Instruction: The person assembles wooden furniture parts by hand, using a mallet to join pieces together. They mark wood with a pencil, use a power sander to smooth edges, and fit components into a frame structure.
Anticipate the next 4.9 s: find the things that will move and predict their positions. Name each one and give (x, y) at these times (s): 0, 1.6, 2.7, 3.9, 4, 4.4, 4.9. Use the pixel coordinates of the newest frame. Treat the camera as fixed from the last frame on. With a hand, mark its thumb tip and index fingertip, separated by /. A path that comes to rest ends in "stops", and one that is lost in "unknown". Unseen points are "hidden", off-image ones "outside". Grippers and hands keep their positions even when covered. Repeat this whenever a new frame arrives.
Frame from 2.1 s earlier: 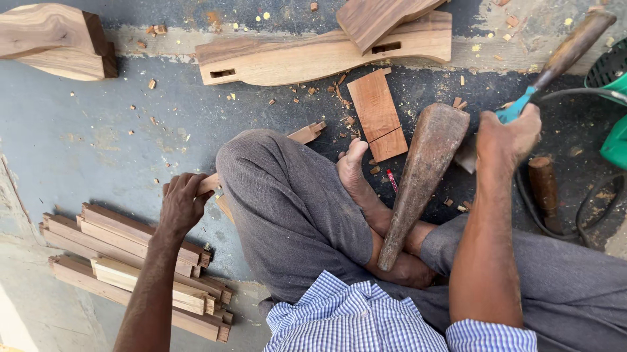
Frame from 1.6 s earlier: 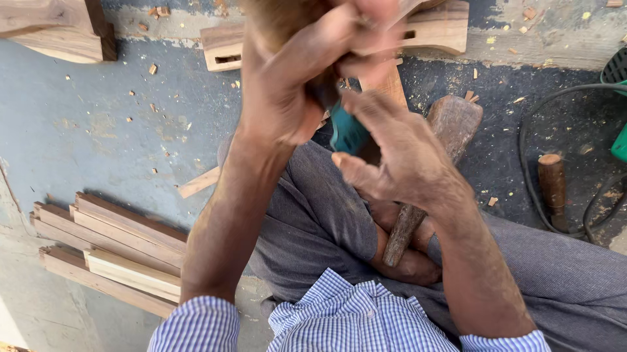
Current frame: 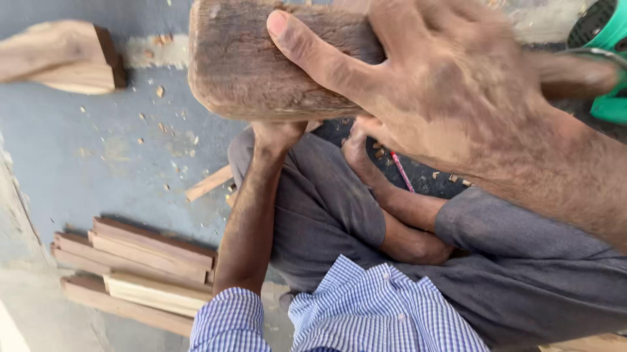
chisel with teal neck and wooden handle: hidden hidden hidden (316, 86) (323, 68) (411, 103) (462, 101)
wooden mallet: (362, 64) hidden (342, 60) (473, 157) (482, 183) (470, 186) (470, 186)
wide two-tone plank with tenons: (214, 181) (214, 181) (214, 181) (214, 181) (214, 181) (214, 181) (300, 137)
left hand: (299, 108)/(286, 87) (310, 109)/(299, 110) (298, 113)/(284, 117) (293, 70)/(271, 82) (306, 59)/(285, 76) (352, 110)/(340, 84) (310, 162)/(301, 156)

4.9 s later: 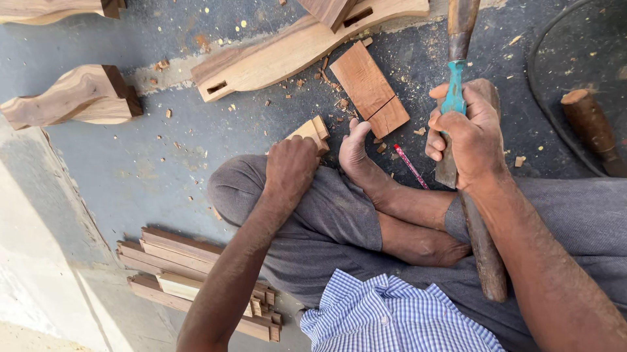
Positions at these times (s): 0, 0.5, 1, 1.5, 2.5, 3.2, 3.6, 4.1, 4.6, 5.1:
chisel with teal neck and wooden handle: (456, 83) (488, 67) (545, 33) (527, 38) stops
wide two-tone plank with tenons: (299, 139) (272, 155) (258, 147) (230, 133) (134, 75) (170, 101) (185, 115) (202, 123) (114, 149) (62, 241)
dark curved leg with mortises: (331, 10) (331, 10) (331, 10) (331, 10) (331, 10) (401, 72) (370, 90) (375, 94) (346, 96) (325, 251)
left hand: (316, 161)/(306, 155) (320, 152)/(325, 137) (320, 130)/(303, 91) (296, 117)/(287, 66) (203, 90)/(207, 65) (205, 100)/(218, 59) (233, 105)/(244, 65) (229, 106)/(238, 61) (181, 132)/(178, 87) (150, 192)/(114, 158)
right hand: (440, 120)/(441, 95) (473, 102)/(469, 82) (522, 46)/(567, 16) (301, 96)/(306, 71) outside (408, 71)/(419, 63) (398, 93)/(374, 76) (424, 107)/(374, 87) (367, 100)/(337, 14) (345, 178)/(329, 155)

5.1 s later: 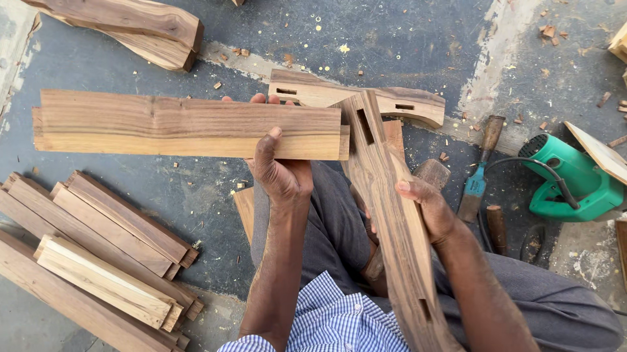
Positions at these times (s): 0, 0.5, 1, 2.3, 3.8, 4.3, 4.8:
wide two-tone plank with tenons: (191, 125) (192, 144) (219, 155) (223, 151) (240, 143) (214, 165) (226, 155)
dark curved leg with mortises: (397, 215) (395, 232) (393, 226) (388, 235) (389, 242) (397, 237) (399, 237)
left hand: (279, 132)/(226, 100) (304, 145)/(248, 115) (308, 140)/(264, 121) (314, 140)/(290, 118) (334, 142)/(291, 112) (327, 157)/(273, 113) (327, 152)/(280, 105)
right hand: (403, 185)/(368, 180) (403, 194)/(367, 200) (371, 207)/(371, 175) (381, 212)/(371, 189) (379, 225)/(386, 178) (379, 243)/(403, 184) (381, 239)/(411, 181)

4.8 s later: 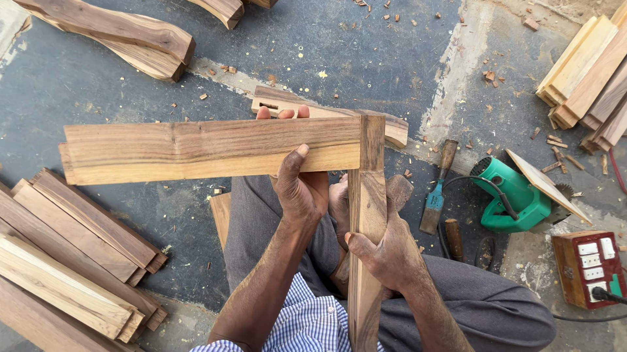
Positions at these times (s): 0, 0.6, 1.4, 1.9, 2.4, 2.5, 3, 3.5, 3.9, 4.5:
wide two-tone plank with tenons: (213, 150) (249, 123) (224, 146) (158, 176) (129, 183) (134, 171) (155, 126) (161, 89) (207, 63) (242, 90)
dark curved leg with mortises: (366, 235) (363, 202) (345, 207) (324, 179) (375, 82) (353, 82) (337, 82) stops
left hand: (305, 151)/(264, 111) (308, 124)/(293, 94) (271, 138)/(259, 115) (228, 143)/(197, 126) (165, 167)/(144, 155) (166, 160)/(148, 147) (189, 124)/(194, 122) (229, 117)/(225, 110) (270, 113)/(261, 99) (214, 83)/(198, 48)
right hand: (351, 238)/(378, 187) (345, 190)/(380, 141) (324, 217)/(359, 176) (319, 201)/(323, 171) (363, 88)/(358, 67) (344, 84)/(338, 65) (328, 98)/(330, 85) (288, 145)/(303, 104) (299, 111)/(303, 102) (335, 95)/(330, 105)

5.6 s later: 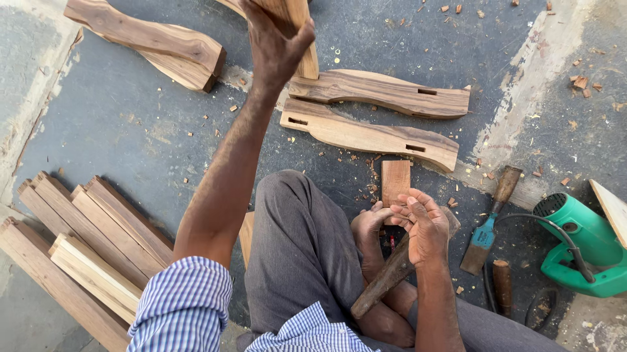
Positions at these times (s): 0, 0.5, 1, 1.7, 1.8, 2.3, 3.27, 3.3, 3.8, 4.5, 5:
wide two-tone plank with tenons: (297, 24) (299, 26) (301, 27) (302, 50) stops
reddish-brown rail with tenons: (132, 222) (132, 222) (132, 222) (132, 222) (132, 222) (127, 209) (263, 218) (268, 218) (278, 219) (296, 271) (288, 270)
right hand: (413, 200)/(411, 191) (400, 197)/(399, 190) (468, 237)/(471, 229) (452, 207)/(455, 196) (455, 212)/(461, 201) (452, 217)/(460, 208) (390, 250)/(366, 224) (393, 251)/(373, 222) (395, 253)/(384, 241) outside/(586, 341) (438, 350)/(443, 348)

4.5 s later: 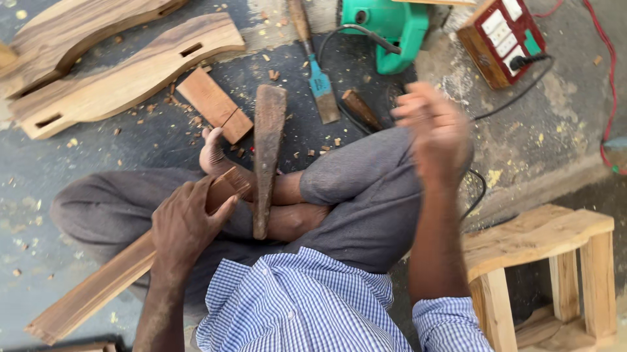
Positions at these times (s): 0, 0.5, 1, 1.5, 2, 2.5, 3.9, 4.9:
reddish-brown rail with tenons: (137, 256) (138, 259) (137, 256) (135, 258) (131, 256) (112, 225) (111, 246) (109, 241)
pink pencil: (234, 147) (234, 147) (234, 147) (234, 147) (292, 128) (418, 25) outside (118, 2)
left hand: (237, 202)/(212, 176) (232, 209)/(204, 184) (233, 203)/(208, 181) (231, 208)/(205, 182) (226, 197)/(193, 172) (228, 177)/(198, 141) (225, 176)/(217, 158) (222, 173)/(214, 156)
right hand: (415, 110)/(415, 99) (362, 189)/(367, 184) (355, 177)/(360, 178) (319, 154)/(329, 157) (302, 134)/(314, 136) (466, 16)/(466, 16) (202, 35)/(203, 29) (195, 33)/(199, 29)

